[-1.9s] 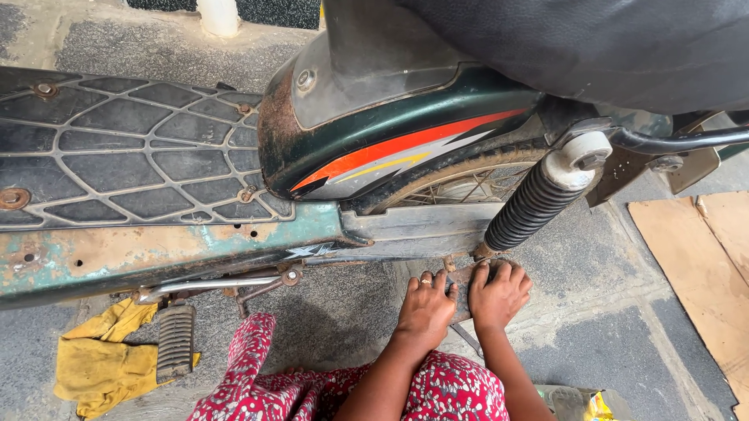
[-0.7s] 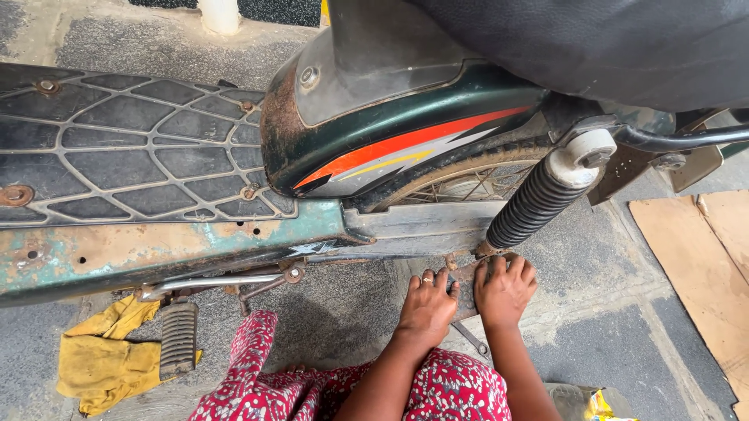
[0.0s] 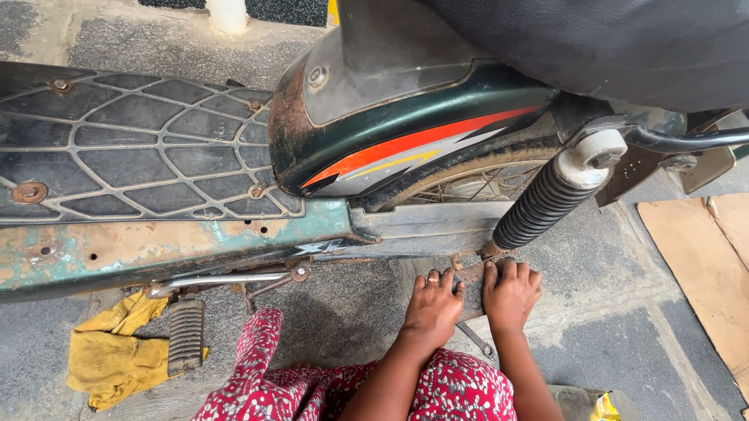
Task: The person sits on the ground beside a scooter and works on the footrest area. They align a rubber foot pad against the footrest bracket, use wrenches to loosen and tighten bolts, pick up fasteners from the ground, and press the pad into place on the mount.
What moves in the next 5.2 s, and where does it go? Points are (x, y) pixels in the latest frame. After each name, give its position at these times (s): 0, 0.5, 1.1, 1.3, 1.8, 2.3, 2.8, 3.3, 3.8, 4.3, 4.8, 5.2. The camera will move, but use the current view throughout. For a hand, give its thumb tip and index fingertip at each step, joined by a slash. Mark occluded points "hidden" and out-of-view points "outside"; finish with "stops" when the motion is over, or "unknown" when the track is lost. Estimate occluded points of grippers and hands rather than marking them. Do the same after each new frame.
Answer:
rusty footrest plate with rubber pad: (473, 290) (471, 289) (467, 290) (464, 290) (465, 291) (468, 288) (462, 290) (464, 289) (466, 291) (466, 293) (453, 284) (449, 286)
left hand: (443, 309)/(459, 282) (444, 306)/(460, 282) (447, 329)/(458, 277) (446, 334)/(425, 264) (451, 336)/(426, 263) (433, 300)/(427, 299) (427, 291)/(430, 302) (431, 293)/(433, 305) (433, 291)/(436, 304) (436, 289)/(439, 302) (420, 286)/(423, 296) (414, 296)/(419, 302)
right hand: (490, 264)/(500, 266) (490, 261)/(498, 269) (496, 266)/(502, 267) (498, 272)/(510, 264) (498, 276)/(506, 259) (516, 290)/(519, 281) (501, 294)/(497, 294) (500, 290)/(511, 288) (488, 268)/(499, 268) (491, 261)/(501, 262) (511, 329)/(517, 329) outside

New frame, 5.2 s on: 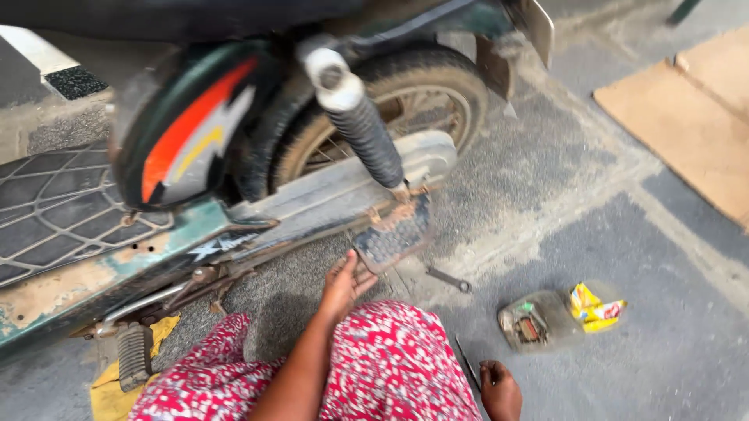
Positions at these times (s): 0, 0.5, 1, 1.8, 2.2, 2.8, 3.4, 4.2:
metal wrench: (447, 278) (447, 278) (461, 270) (456, 295) (476, 246) (456, 242) (458, 240) (460, 237)
rusty footrest plate with rubber pad: (393, 235) (405, 232) (405, 232) (412, 243) (405, 242) (414, 241) (425, 243) (423, 243)
left hand: (352, 253)/(364, 257) (364, 268)/(369, 272) (360, 266)/(366, 269) (369, 263)/(376, 264) (367, 257)/(381, 265) (374, 256)/(381, 270) (395, 253)/(401, 260) (391, 256)/(391, 251)
right hand: (484, 365)/(486, 365) (485, 375)/(495, 363) (484, 300)/(485, 281) (473, 299)/(472, 299) (493, 258)/(491, 251) (477, 252)/(474, 245) (483, 253)/(480, 249) (486, 253)/(482, 252)

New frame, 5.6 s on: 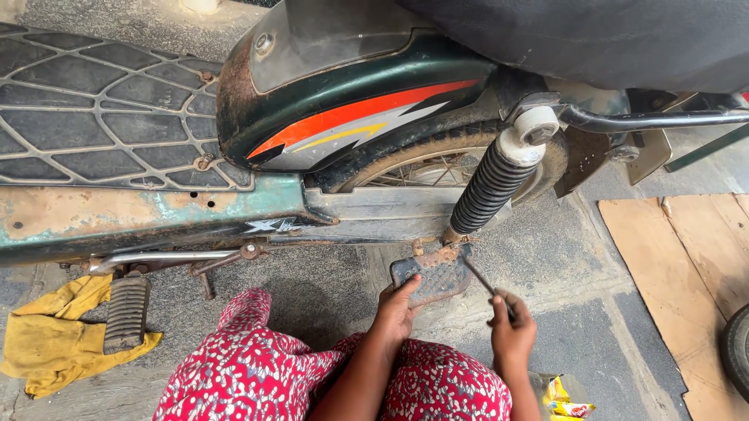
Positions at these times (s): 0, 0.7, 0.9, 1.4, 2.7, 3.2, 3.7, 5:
metal wrench: (483, 282) (484, 254) (489, 249) (485, 248) (483, 258) (471, 244) (470, 243) (481, 259)
right hand: (497, 298)/(497, 292) (502, 256)/(502, 249) (506, 252)/(505, 245) (504, 247)/(504, 240) (488, 260)/(485, 256) (486, 244)/(480, 242) (486, 240)/(475, 236) (483, 263)/(484, 256)

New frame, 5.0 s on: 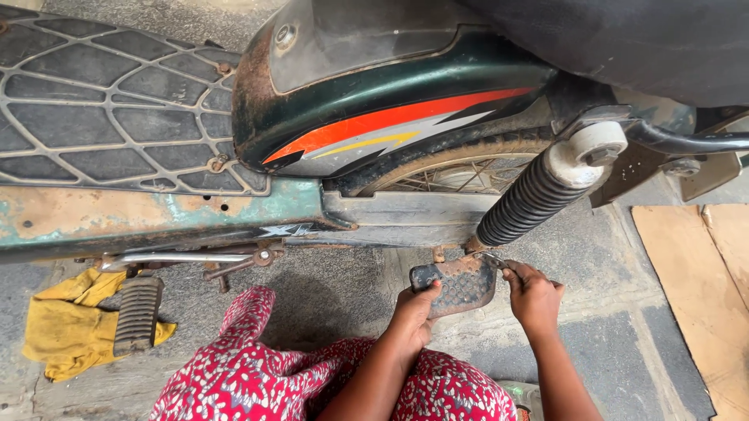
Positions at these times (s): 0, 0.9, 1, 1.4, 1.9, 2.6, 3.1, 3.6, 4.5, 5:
metal wrench: (503, 265) (495, 252) (504, 265) (491, 285) (455, 286) (461, 293) stops
left hand: (440, 282)/(439, 282) (437, 281)/(439, 282) (441, 283)/(441, 286) (442, 284)/(443, 285) (440, 285)/(442, 284) (446, 284)/(446, 283) (443, 287)/(446, 287) (435, 283)/(444, 285) (425, 271)/(436, 289) (423, 271)/(435, 288)
right hand: (506, 271)/(507, 264) (524, 262)/(507, 252) (525, 268)/(514, 265) (479, 292)/(482, 291) (448, 291)/(457, 278) (488, 264)/(495, 263) (479, 257)/(487, 262) (478, 260)/(488, 263) (478, 264)/(488, 265) (479, 268)/(489, 265)

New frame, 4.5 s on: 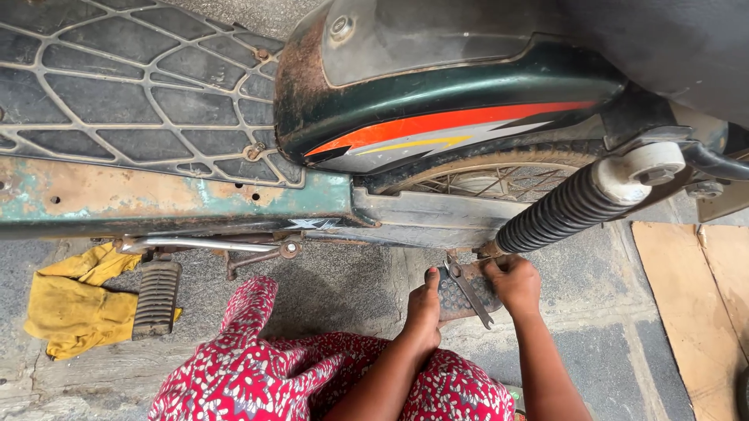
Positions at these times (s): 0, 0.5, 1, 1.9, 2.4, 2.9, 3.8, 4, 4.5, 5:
metal wrench: (470, 295) (470, 295) (470, 290) (520, 260) (516, 258) (506, 255) (515, 269) (518, 264) (504, 255) (510, 253)
right hand: (486, 265)/(496, 266) (489, 269)/(498, 267) (470, 297)/(482, 294) (529, 264)/(538, 260) (539, 262)/(533, 258) (538, 266)/(526, 258) (521, 276)/(523, 274) (528, 269)/(529, 266) (530, 270)/(521, 256) (534, 265)/(525, 256)

